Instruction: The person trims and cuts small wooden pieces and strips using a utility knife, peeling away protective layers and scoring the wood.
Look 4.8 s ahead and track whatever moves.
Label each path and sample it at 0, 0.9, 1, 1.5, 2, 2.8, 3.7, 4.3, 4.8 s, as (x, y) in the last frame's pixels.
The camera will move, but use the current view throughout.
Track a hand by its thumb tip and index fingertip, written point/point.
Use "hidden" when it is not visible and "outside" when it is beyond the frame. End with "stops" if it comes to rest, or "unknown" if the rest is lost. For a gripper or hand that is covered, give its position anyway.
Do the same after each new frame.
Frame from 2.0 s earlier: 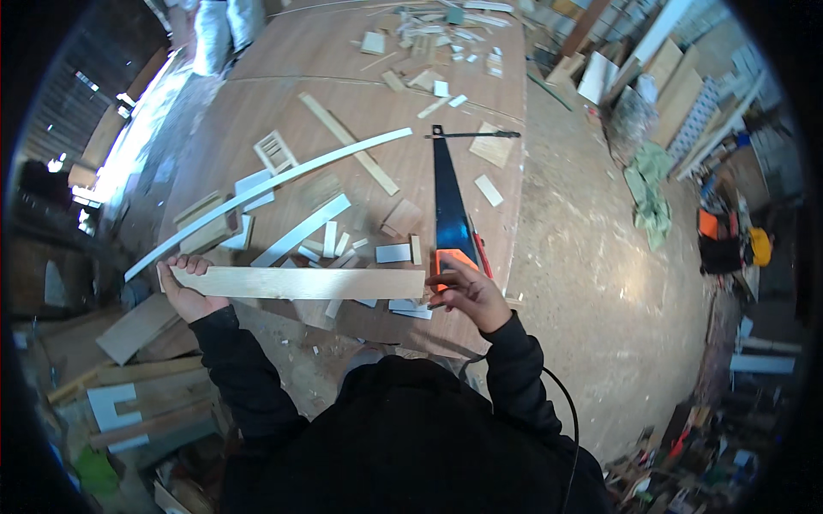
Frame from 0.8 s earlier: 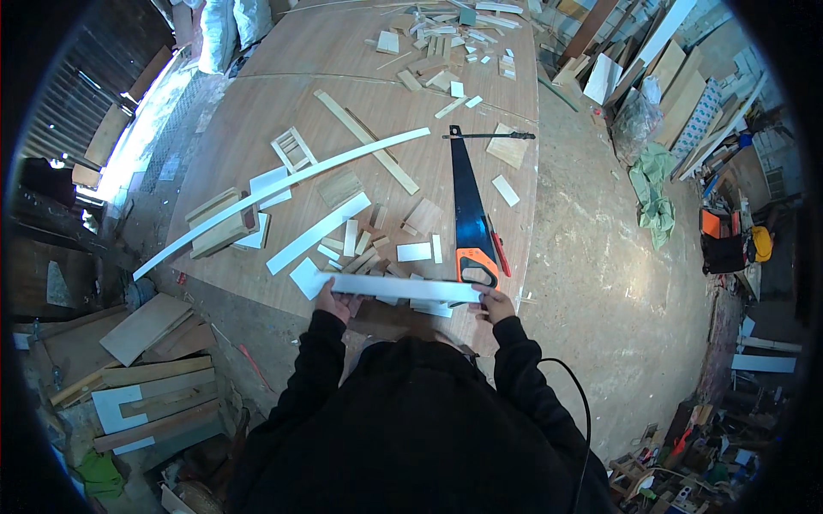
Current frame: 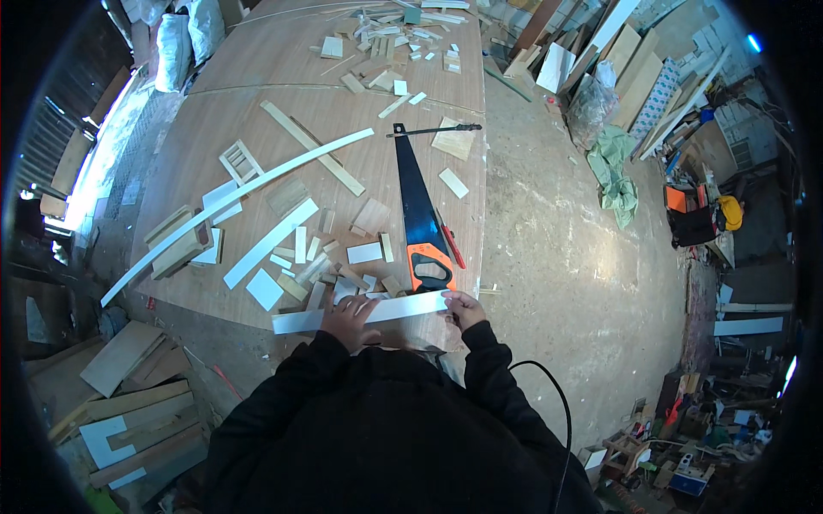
wide flat pale wooden strip: (364, 312) (385, 388) (388, 385) (386, 365) (409, 330) (420, 332) (419, 331) (429, 333) (430, 334)
red utility knife: (451, 242) (435, 232) (440, 232) (471, 251) (536, 347) (531, 418) (545, 396) (525, 370) (485, 349)
left hand: (374, 327)/(368, 298) (403, 391)/(382, 372) (403, 390)/(386, 371) (400, 374)/(386, 354) (423, 340)/(424, 322) (455, 347)/(460, 328) (452, 340)/(458, 325) (460, 345)/(466, 326) (459, 346)/(465, 329)
right hand: (447, 299)/(443, 295) (438, 247)/(445, 239) (440, 248)/(451, 239) (470, 268)/(484, 257) (526, 358)/(536, 353) (521, 419)/(528, 416) (537, 401)/(544, 399) (517, 381)/(530, 362) (485, 373)/(494, 343)

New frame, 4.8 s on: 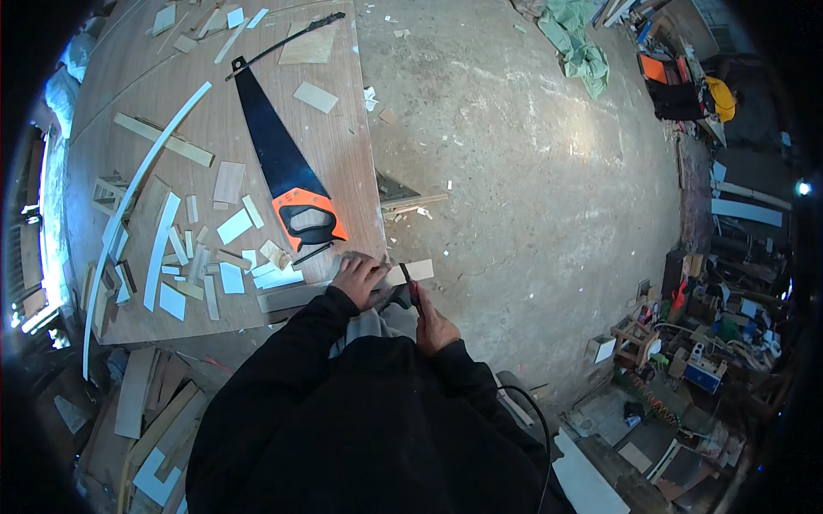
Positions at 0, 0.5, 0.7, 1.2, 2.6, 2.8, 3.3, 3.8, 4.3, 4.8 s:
red utility knife: (414, 293) (404, 294) (403, 295) (404, 294) (396, 295) (395, 296) (397, 295) (397, 301) (399, 304) (419, 326)
right hand: (421, 322)/(424, 283) (413, 326)/(414, 288) (411, 328)/(412, 289) (410, 329)/(412, 288) (396, 327)/(401, 290) (396, 326)/(400, 290) (398, 328)/(403, 290) (399, 334)/(404, 296) (401, 339)/(405, 301) (413, 351)/(424, 316)

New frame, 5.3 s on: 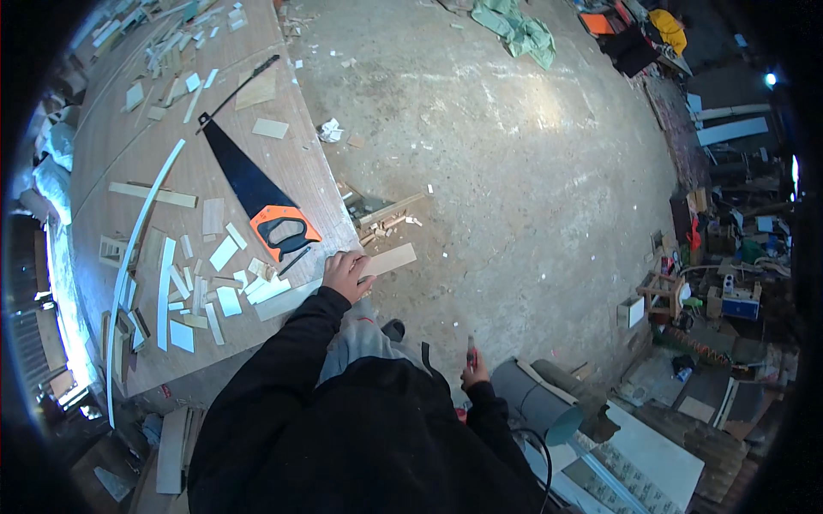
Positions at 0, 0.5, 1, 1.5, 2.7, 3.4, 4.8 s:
red utility knife: (471, 353) (495, 376) (411, 269) (399, 276) (394, 278) (398, 286) (397, 275)
right hand: (467, 370)/(477, 348) (483, 383)/(495, 367) (421, 300)/(422, 265) (414, 304)/(409, 269) (398, 313)/(399, 270) (404, 321)/(403, 281) (405, 306)/(404, 263)

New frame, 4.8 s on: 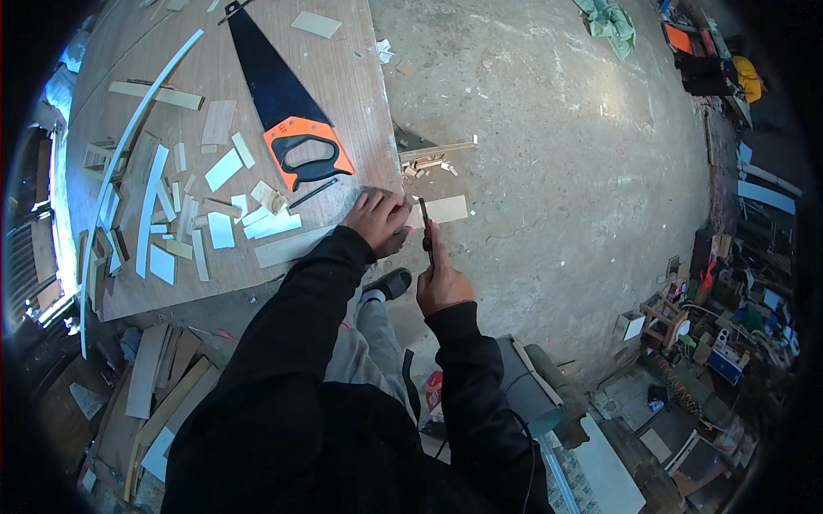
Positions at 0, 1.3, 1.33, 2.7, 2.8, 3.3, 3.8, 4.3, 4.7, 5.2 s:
wide flat pale wooden strip: (361, 231) (363, 233) (363, 232) (361, 233) (362, 232) (362, 231) (361, 230) (356, 226) (366, 221) (346, 217)
red utility knife: (428, 235) (426, 242) (426, 244) (429, 241) (426, 242) (426, 233) (427, 247) (463, 321) (466, 360) (484, 330)
right hand: (429, 274)/(441, 222) (424, 288)/(432, 236) (424, 290)/(432, 237) (432, 282)/(440, 234) (432, 284)/(438, 235) (425, 267)/(432, 223) (426, 281)/(429, 237) (457, 343)/(470, 319) (461, 371)/(469, 367) (478, 345)/(486, 344)

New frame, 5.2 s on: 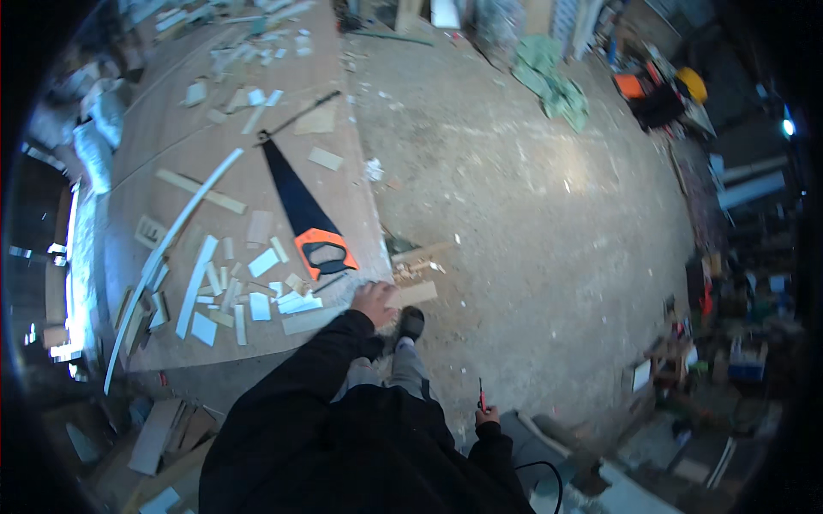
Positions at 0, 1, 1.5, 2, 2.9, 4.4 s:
red utility knife: (482, 398) (518, 224) (277, 290) (239, 302) (158, 267) (224, 348)
left hand: (400, 312)/(399, 288) (235, 380)/(241, 373) (218, 395)/(217, 387) (169, 448)/(168, 441) unknown
right hand: (478, 411)/(486, 410) (507, 230)/(516, 225) (274, 304)/(274, 294) (239, 316)/(241, 309) (158, 283)/(158, 262) (216, 352)/(226, 335)

